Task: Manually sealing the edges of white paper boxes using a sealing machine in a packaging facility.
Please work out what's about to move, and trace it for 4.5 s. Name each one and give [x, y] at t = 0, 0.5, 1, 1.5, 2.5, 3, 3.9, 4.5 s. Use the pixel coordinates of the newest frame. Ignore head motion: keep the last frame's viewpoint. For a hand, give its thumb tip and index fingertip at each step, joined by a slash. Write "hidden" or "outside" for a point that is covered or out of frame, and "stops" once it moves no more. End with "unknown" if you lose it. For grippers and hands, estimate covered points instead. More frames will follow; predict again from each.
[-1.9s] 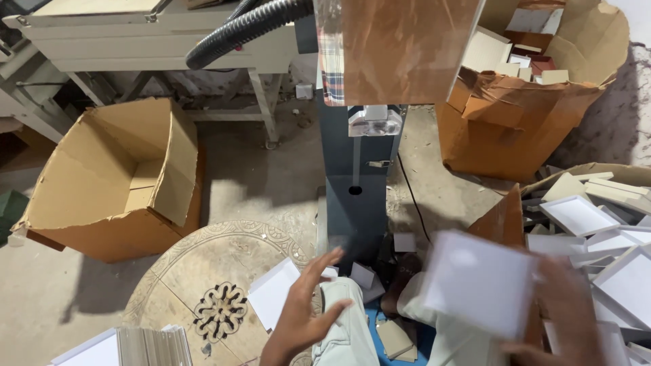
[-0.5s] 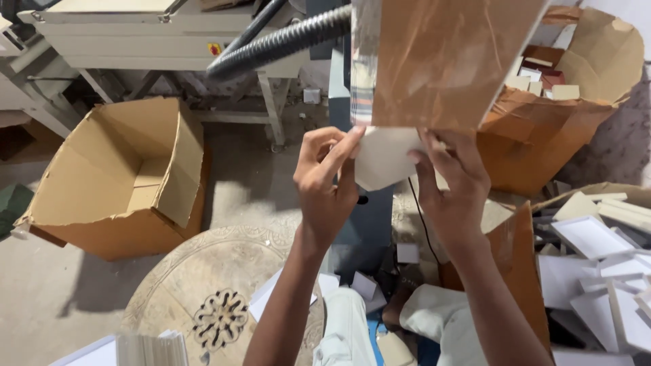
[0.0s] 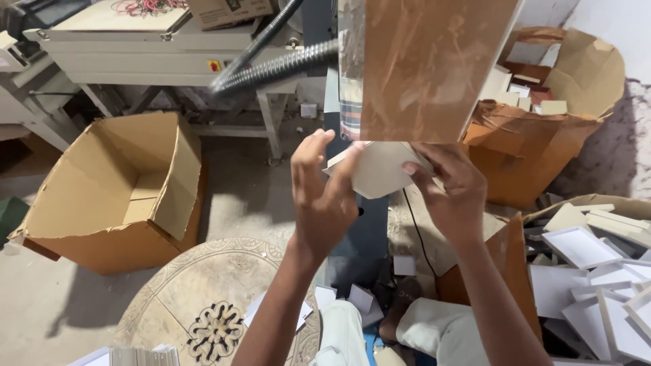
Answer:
white paper box: [378, 166] [384, 170] [398, 181] [385, 171] [391, 182] [427, 243] [432, 282] [499, 279]
left hand: [349, 164]/[362, 144] [349, 161]/[353, 147] [382, 183]/[390, 175] [354, 158]/[359, 141] [357, 180]/[345, 154] [367, 249]/[353, 184] [375, 352]/[351, 212] [359, 331]/[337, 243]
right hand: [407, 170]/[415, 147] [417, 169]/[417, 149] [416, 187]/[418, 161] [411, 170]/[416, 145] [416, 193]/[423, 174] [438, 267]/[447, 243] [474, 350]/[541, 210] outside/[552, 276]

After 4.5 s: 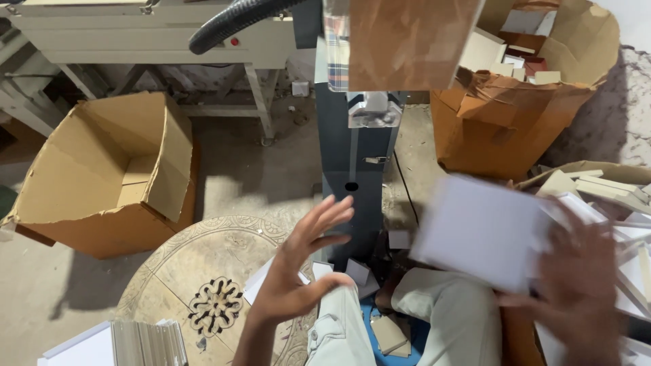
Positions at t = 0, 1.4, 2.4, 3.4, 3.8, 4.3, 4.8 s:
white paper box: [264, 282] [363, 128] [370, 130] [374, 134] [377, 131] [381, 142] [415, 238]
left hand: [350, 288]/[330, 207] [336, 125]/[343, 105] [340, 125]/[346, 110] [335, 132]/[345, 115] [347, 132]/[356, 117] [348, 135]/[349, 116] [370, 296]/[346, 169]
right hand: [489, 334]/[534, 233] [397, 137]/[403, 107] [403, 140]/[405, 116] [404, 139]/[410, 117] [406, 135]/[424, 101] [407, 142]/[415, 120] [428, 275]/[428, 272]

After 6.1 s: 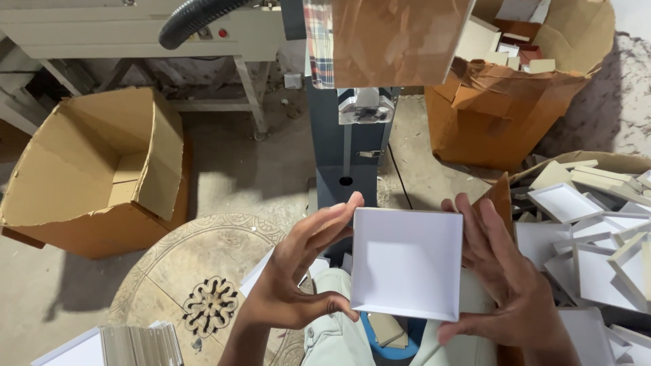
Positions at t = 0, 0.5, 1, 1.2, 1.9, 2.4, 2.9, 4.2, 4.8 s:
white paper box: [260, 274] [272, 276] [274, 281] [273, 280] [356, 131] [357, 137] [358, 129] [357, 164] [346, 222]
left hand: [354, 324]/[342, 207] [290, 301]/[282, 286] [283, 309]/[283, 300] [283, 307]/[282, 299] [318, 114]/[322, 96] [324, 124]/[328, 107] [318, 127]/[322, 111] [318, 170]/[330, 163] [328, 216]/[336, 208]

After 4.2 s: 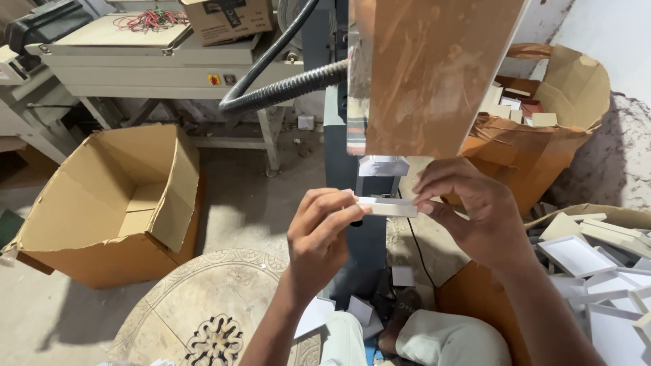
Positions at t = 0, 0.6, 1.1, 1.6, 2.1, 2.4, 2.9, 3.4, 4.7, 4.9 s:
white paper box: [386, 206] [369, 260] [388, 175] [386, 179] [388, 186] [386, 177] [395, 191] [394, 212] [389, 177] [401, 177]
left hand: [346, 210]/[360, 205] [350, 254]/[360, 246] [345, 166]/[354, 149] [344, 175]/[356, 156] [353, 180]/[363, 163] [347, 182]/[353, 158] [351, 196]/[364, 175] [353, 217]/[371, 204] [354, 170]/[358, 162] [361, 172]/[369, 155]
right hand: [420, 208]/[419, 198] [579, 177]/[577, 179] [425, 181]/[429, 159] [427, 180]/[425, 162] [452, 182]/[464, 159] [427, 187]/[424, 160] [433, 196]/[430, 175] [462, 197]/[457, 194] [429, 178]/[427, 159] [437, 182]/[438, 162]

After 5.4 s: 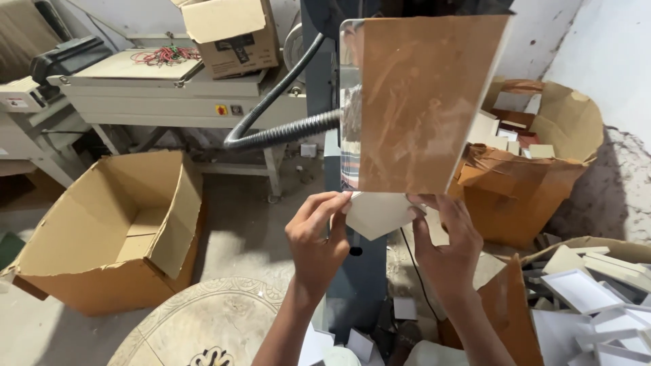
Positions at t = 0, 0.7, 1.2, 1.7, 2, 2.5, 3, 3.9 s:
white paper box: [378, 210] [399, 264] [428, 332] outside outside outside outside outside
left hand: [341, 203]/[346, 189] [365, 282]/[344, 219] outside/[362, 256] outside/[388, 309] outside/[384, 325] outside/[375, 365] outside outside
right hand: [416, 212]/[424, 189] [429, 294]/[446, 253] outside/[509, 345] outside/[514, 356] outside/[512, 358] outside/[524, 362] outside outside

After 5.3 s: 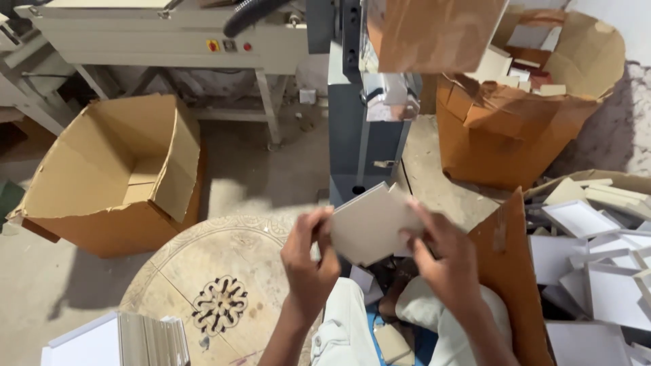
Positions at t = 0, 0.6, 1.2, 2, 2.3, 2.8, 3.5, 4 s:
white paper box: [371, 225] [389, 117] [390, 117] [393, 130] [410, 126] [395, 125] [392, 129] [414, 168]
left hand: [328, 224]/[329, 212] [350, 117]/[359, 93] [362, 119]/[382, 96] [352, 121]/[363, 100] [365, 131]/[378, 111] [354, 121]/[362, 100] [359, 123]/[364, 98] [391, 174]/[366, 117]
right hand: [407, 240]/[410, 202] [421, 126]/[422, 96] [418, 134]/[421, 106] [423, 136]/[424, 107] [434, 138]/[445, 108] [420, 132]/[423, 102] [423, 131]/[426, 104] [447, 188]/[450, 168]

